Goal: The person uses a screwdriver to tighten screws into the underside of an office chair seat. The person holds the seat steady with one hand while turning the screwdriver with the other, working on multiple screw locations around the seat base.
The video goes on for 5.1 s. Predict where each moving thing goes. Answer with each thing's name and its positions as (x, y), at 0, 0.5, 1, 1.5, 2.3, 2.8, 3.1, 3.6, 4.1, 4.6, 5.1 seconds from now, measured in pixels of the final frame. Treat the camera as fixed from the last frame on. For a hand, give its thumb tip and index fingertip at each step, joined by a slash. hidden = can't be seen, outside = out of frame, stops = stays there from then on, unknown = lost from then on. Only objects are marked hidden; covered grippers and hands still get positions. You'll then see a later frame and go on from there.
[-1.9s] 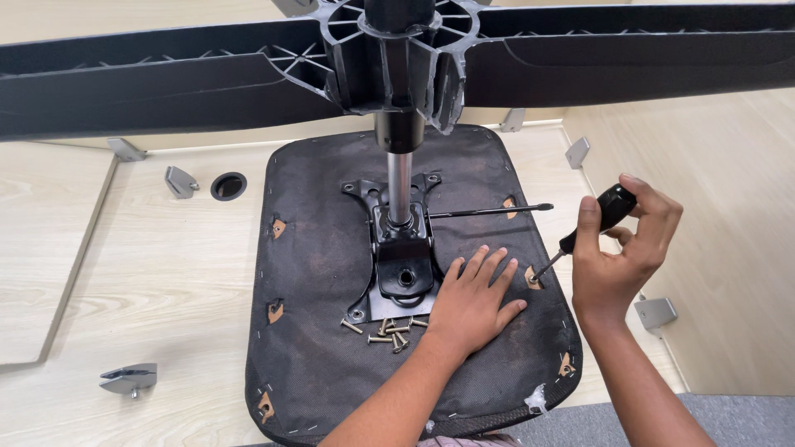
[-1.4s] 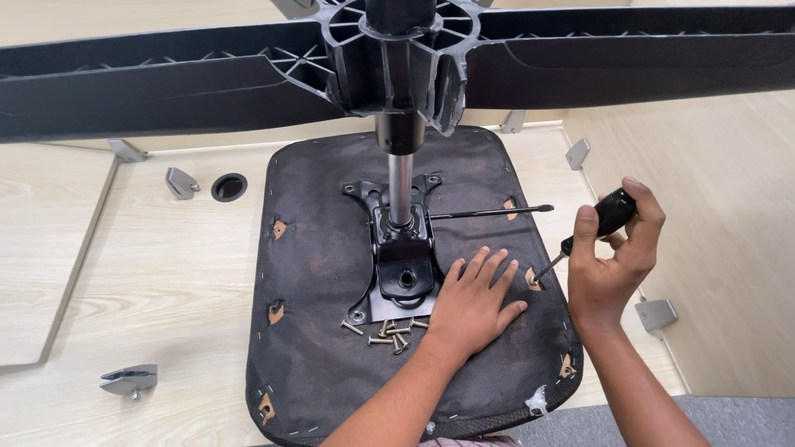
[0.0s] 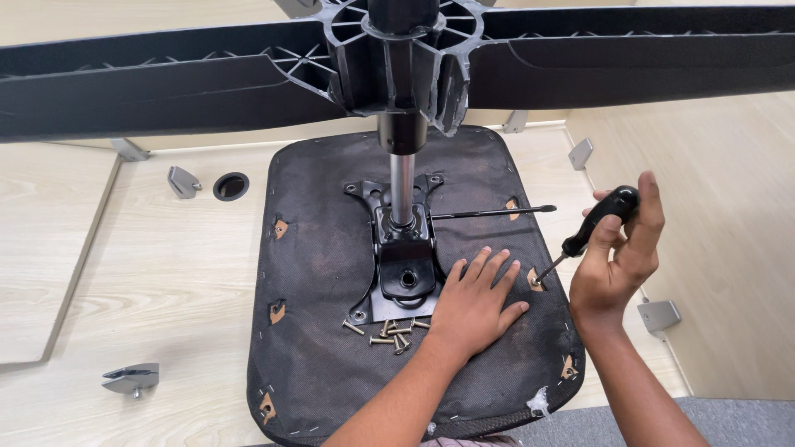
black-handled screwdriver: (575, 245) (569, 243) (570, 242) (569, 242) (568, 240) (563, 243) (562, 247) (560, 246) (558, 245) (557, 245) (585, 219)
right hand: (610, 211)/(640, 179) (590, 208)/(630, 171) (591, 205)/(628, 179) (581, 201)/(619, 178) (592, 207)/(633, 172) (581, 209)/(628, 172) (577, 212)/(615, 190) (579, 212)/(625, 184) (578, 199)/(606, 174) (570, 203)/(602, 186) (570, 204)/(599, 189)

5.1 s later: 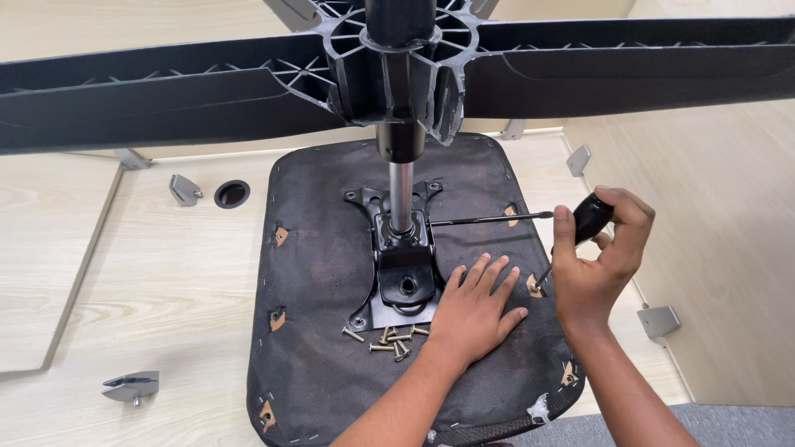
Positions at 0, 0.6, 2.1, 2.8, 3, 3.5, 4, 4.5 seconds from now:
black-handled screwdriver: (583, 223) (587, 222) (567, 247) (570, 247) (587, 222) (564, 247) stops
right hand: (567, 208)/(596, 194) (568, 209)/(602, 191) (591, 215)/(625, 185) (595, 217)/(638, 180) (575, 210)/(616, 181) (581, 213)/(622, 183) (590, 210)/(626, 185) (591, 214)/(624, 188)

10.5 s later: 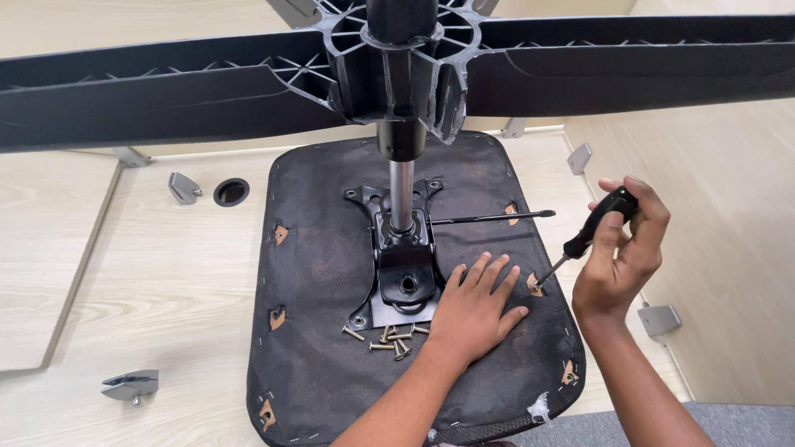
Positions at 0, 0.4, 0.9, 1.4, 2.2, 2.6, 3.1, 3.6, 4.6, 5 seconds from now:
right hand: (608, 205)/(627, 178) (619, 206)/(624, 179) (616, 209)/(637, 179) (616, 208)/(638, 179) (621, 211)/(647, 183) (599, 196)/(631, 181) (598, 199)/(621, 178) (599, 201)/(626, 178) (594, 199)/(620, 186) (617, 208)/(628, 184)

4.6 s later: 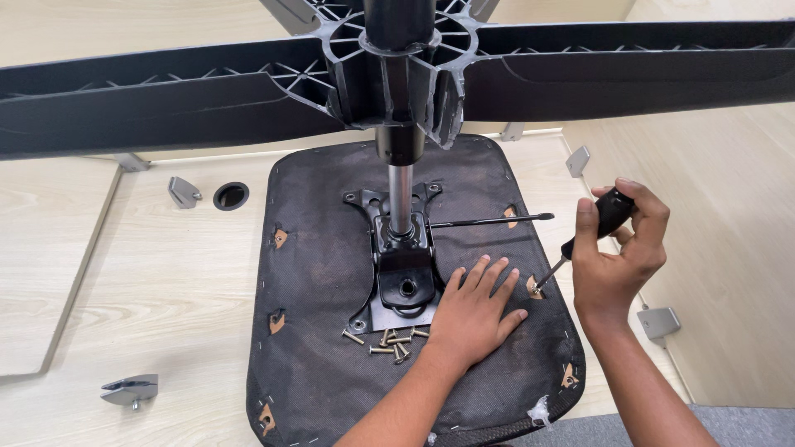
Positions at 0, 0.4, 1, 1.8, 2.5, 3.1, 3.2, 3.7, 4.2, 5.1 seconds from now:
right hand: (591, 202)/(617, 188) (614, 210)/(625, 186) (615, 211)/(629, 181) (589, 203)/(617, 181) (612, 211)/(636, 174) (607, 214)/(632, 173) (598, 204)/(622, 178) (611, 212)/(626, 178) (610, 216)/(640, 175) (589, 205)/(613, 188)

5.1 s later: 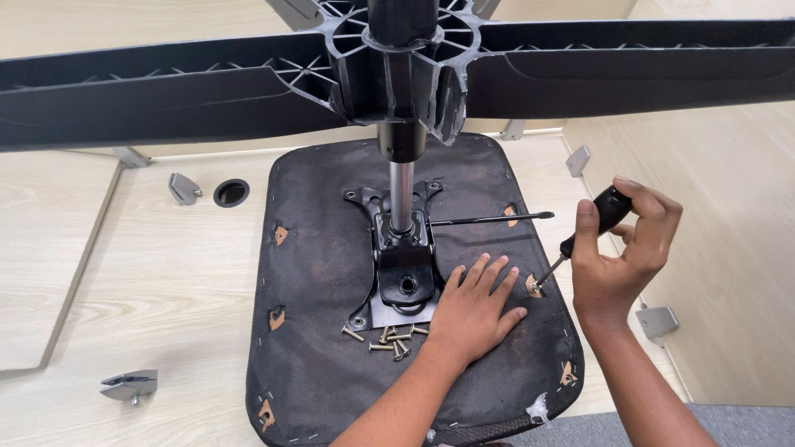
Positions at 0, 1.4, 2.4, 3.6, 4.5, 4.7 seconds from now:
black-handled screwdriver: (569, 246) (578, 246) (579, 245) (594, 254) (563, 298) (562, 300)
left hand: (524, 312)/(512, 269) (523, 311)/(511, 268) (523, 312)/(512, 269) (539, 287)/(533, 281) (541, 297)/(542, 279) (541, 296)/(534, 282)
right hand: (590, 203)/(615, 186) (602, 209)/(628, 183) (616, 211)/(627, 176) (638, 204)/(644, 176) (602, 256)/(600, 243) (601, 256)/(599, 243)

